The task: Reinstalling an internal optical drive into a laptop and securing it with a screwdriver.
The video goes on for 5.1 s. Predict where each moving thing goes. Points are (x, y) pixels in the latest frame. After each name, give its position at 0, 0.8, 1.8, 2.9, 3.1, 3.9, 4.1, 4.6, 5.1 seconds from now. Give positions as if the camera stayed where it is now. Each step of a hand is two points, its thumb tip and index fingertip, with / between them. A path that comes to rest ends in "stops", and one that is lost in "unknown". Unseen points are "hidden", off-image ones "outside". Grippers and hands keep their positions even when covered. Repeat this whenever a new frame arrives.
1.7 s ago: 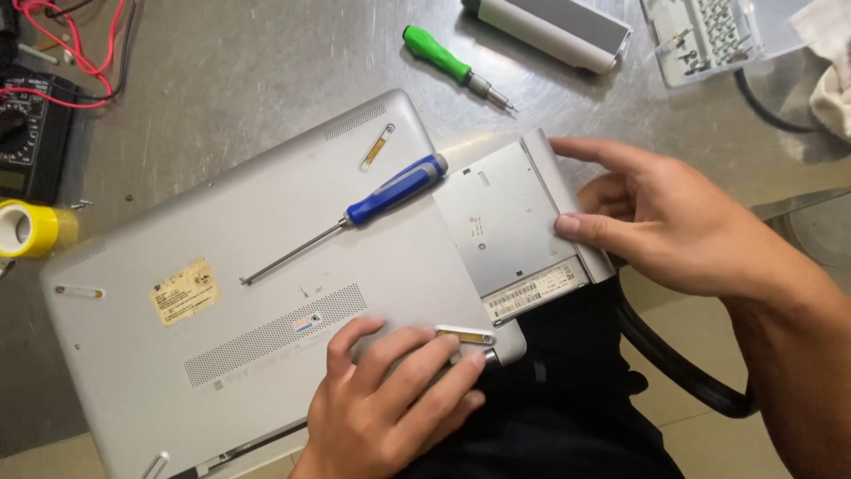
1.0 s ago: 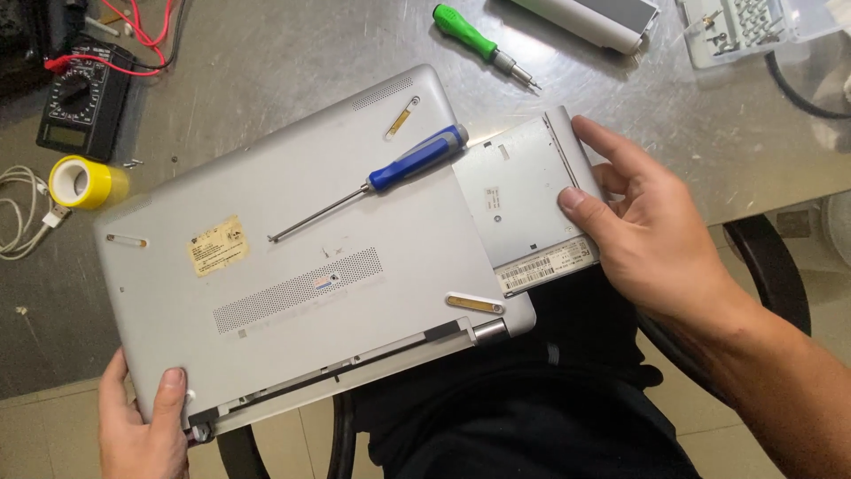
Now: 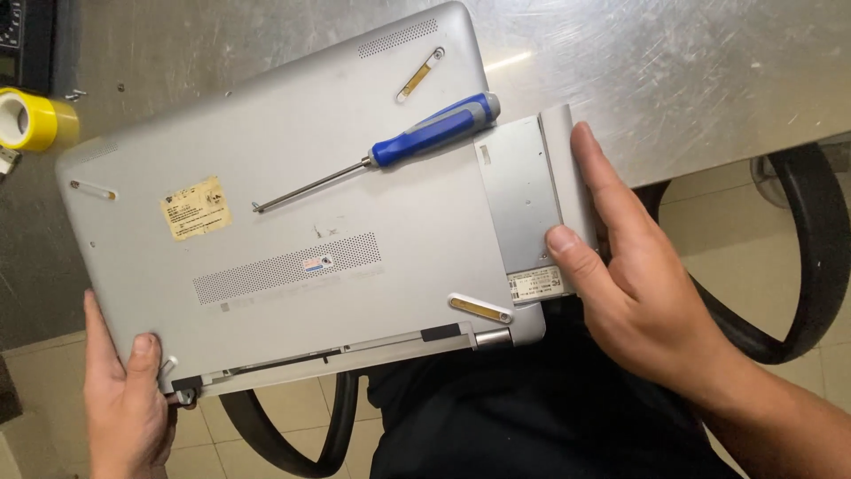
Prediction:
silver laptop: (303, 213) (296, 227) (274, 216) (290, 222) (293, 223) (287, 229) (275, 231) (267, 221) (268, 216)
internal optical drive: (532, 205) (495, 216) (428, 197) (509, 204) (518, 204) (510, 204) (505, 210) (498, 204) (503, 210)
left hand: (141, 336)/(91, 298) (137, 332)/(91, 289) (152, 330)/(100, 288) (141, 332)/(94, 290) (138, 332)/(91, 290) (149, 338)/(100, 292) (140, 331)/(96, 287) (145, 327)/(88, 283) (145, 326)/(88, 281)
right hand: (559, 233)/(584, 133) (539, 239)/(540, 159) (486, 218)/(512, 122) (550, 215)/(567, 220) (562, 210)/(575, 221) (545, 212)/(562, 230) (531, 220)/(551, 237) (520, 204)/(525, 227) (506, 208)/(550, 233)

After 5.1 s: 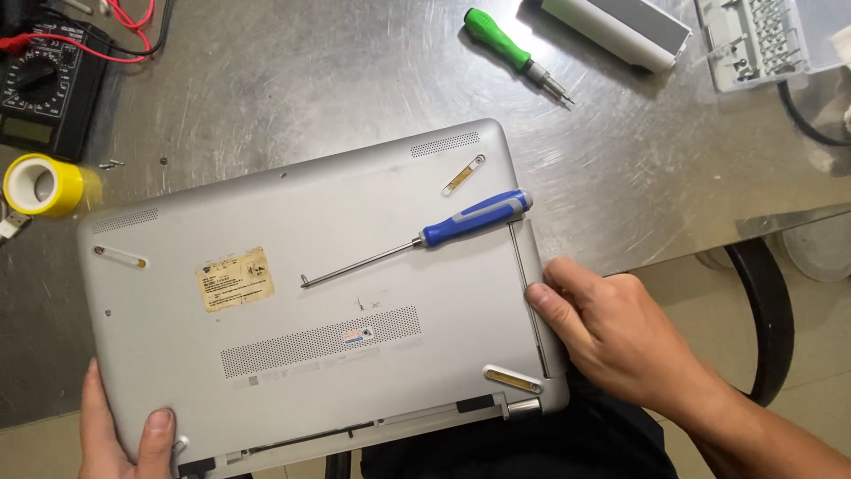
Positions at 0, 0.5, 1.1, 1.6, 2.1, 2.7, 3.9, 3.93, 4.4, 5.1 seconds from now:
silver laptop: (323, 299) (328, 295) (338, 309) (338, 320) (336, 324) (390, 327) (365, 371) (363, 371) outside hidden
internal optical drive: (539, 295) (542, 296) (543, 308) (548, 324) (551, 333) outside outside outside outside outside
blue-handled screwdriver: (424, 238) (424, 238) (424, 238) (424, 238) (424, 238) (517, 308) (633, 185) stops
left hand: (160, 413)/(95, 364) (127, 426)/(70, 386) (414, 459)/(420, 370) (454, 395)/(443, 344) (454, 394)/(457, 354) (463, 452)/(461, 396) outside outside outside unknown
right hand: (535, 291)/(574, 314) (550, 289)/(577, 338) (543, 372)/(544, 291) (550, 348)/(537, 284) (562, 352)/(534, 281) (587, 349)/(606, 297) (686, 219)/(733, 185) (705, 244)/(755, 200) outside unknown

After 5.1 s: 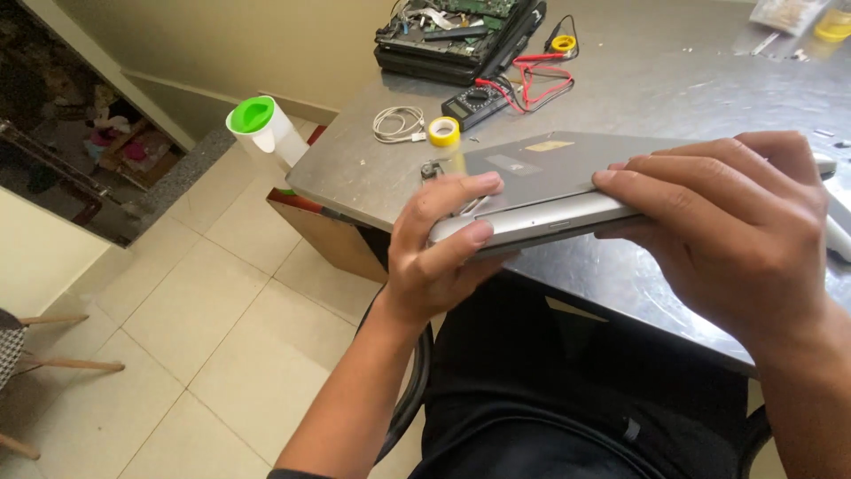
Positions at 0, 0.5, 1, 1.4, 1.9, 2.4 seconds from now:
silver laptop: (578, 180) (571, 170) (575, 230) (581, 228) (592, 245) (593, 245)
internal optical drive: (565, 213) (550, 215) (599, 340) (624, 363) (617, 356) (686, 468)
left hand: (506, 255)/(482, 232) (486, 217)/(489, 227) (536, 312)/(535, 321) (565, 320)/(566, 325) (570, 325)/(576, 318) (573, 323)/(578, 312)
right hand: (600, 213)/(600, 180) (597, 206)/(592, 167) (627, 331)/(630, 313) (665, 363)/(653, 350) (631, 340)/(616, 339) outside/(710, 456)

